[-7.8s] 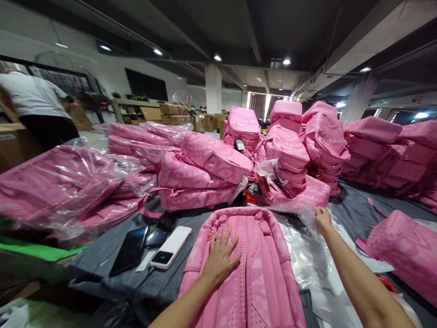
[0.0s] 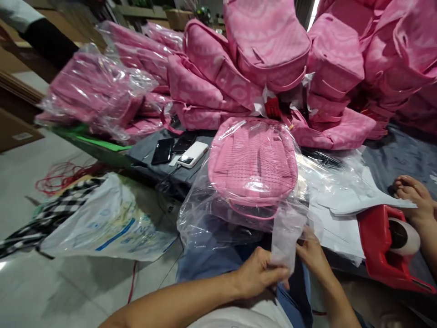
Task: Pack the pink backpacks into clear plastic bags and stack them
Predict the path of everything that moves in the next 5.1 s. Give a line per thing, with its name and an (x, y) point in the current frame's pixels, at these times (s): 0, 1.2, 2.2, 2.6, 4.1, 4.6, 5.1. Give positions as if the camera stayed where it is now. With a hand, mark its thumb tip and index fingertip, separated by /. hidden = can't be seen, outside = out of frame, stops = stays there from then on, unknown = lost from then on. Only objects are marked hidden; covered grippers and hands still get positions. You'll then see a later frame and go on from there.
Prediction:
white tissue paper sheet: (287, 237) (292, 248) (280, 247) (292, 263) hidden (300, 258) (292, 274)
left hand: (290, 267)/(286, 287) (247, 244)/(242, 261) (287, 232)/(292, 233) (285, 231)/(282, 234) unknown
right hand: (287, 233)/(288, 224) (304, 238)/(297, 230) (288, 242)/(289, 231) (306, 244)/(303, 247) unknown

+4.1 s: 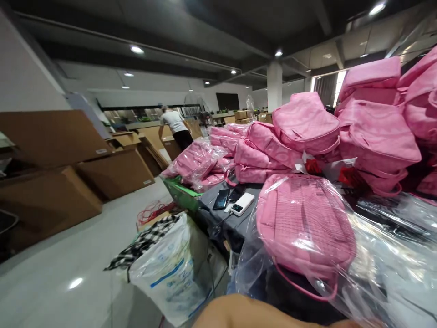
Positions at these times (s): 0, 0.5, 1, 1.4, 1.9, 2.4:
clear plastic bag: (300, 241) (300, 241) (300, 241) (319, 243) (344, 250) (311, 252)

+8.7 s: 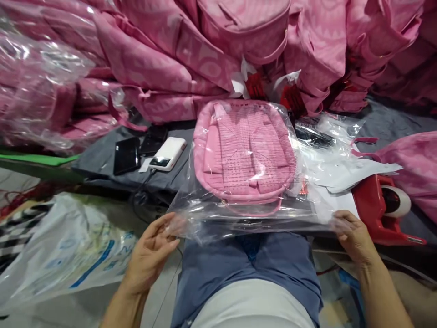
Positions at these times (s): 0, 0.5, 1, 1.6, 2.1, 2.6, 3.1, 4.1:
clear plastic bag: (246, 173) (251, 170) (250, 166) (253, 168) (251, 164) (243, 159) (242, 158) (242, 163)
left hand: (180, 238)/(173, 216) (168, 232)/(173, 216) unknown
right hand: (334, 220)/(337, 216) (335, 189)/(330, 192) (326, 182)/(323, 186) (333, 184)/(327, 187) (328, 183)/(323, 186) (433, 233)/(420, 237) (435, 239)/(432, 247) (279, 172)/(285, 166)

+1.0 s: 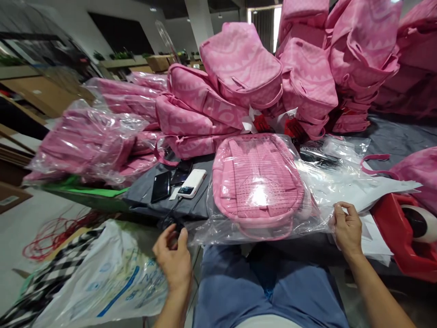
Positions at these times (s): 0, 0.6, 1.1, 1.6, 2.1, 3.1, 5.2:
clear plastic bag: (259, 191) (261, 193) (259, 189) (252, 185) (251, 185) (252, 189) (245, 187)
right hand: (333, 203)/(333, 207) (340, 204)/(337, 208) (336, 204)/(334, 208) outside outside (286, 195)/(291, 189) (426, 274)/(425, 296)

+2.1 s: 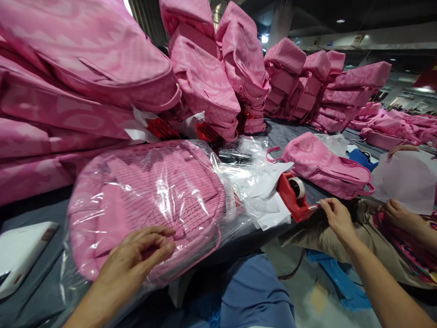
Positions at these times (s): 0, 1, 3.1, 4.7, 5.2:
pink backpack: (147, 210) (147, 210) (147, 210) (170, 202) (163, 187)
clear plastic bag: (150, 214) (159, 217) (148, 218) (177, 211) (160, 188)
left hand: (178, 245)/(169, 252) (173, 242)/(169, 251) (106, 277)/(115, 278) (90, 230)/(103, 236) (125, 233)/(91, 207)
right hand: (317, 201)/(321, 206) (208, 205)/(211, 197) (302, 218)/(306, 230) unknown

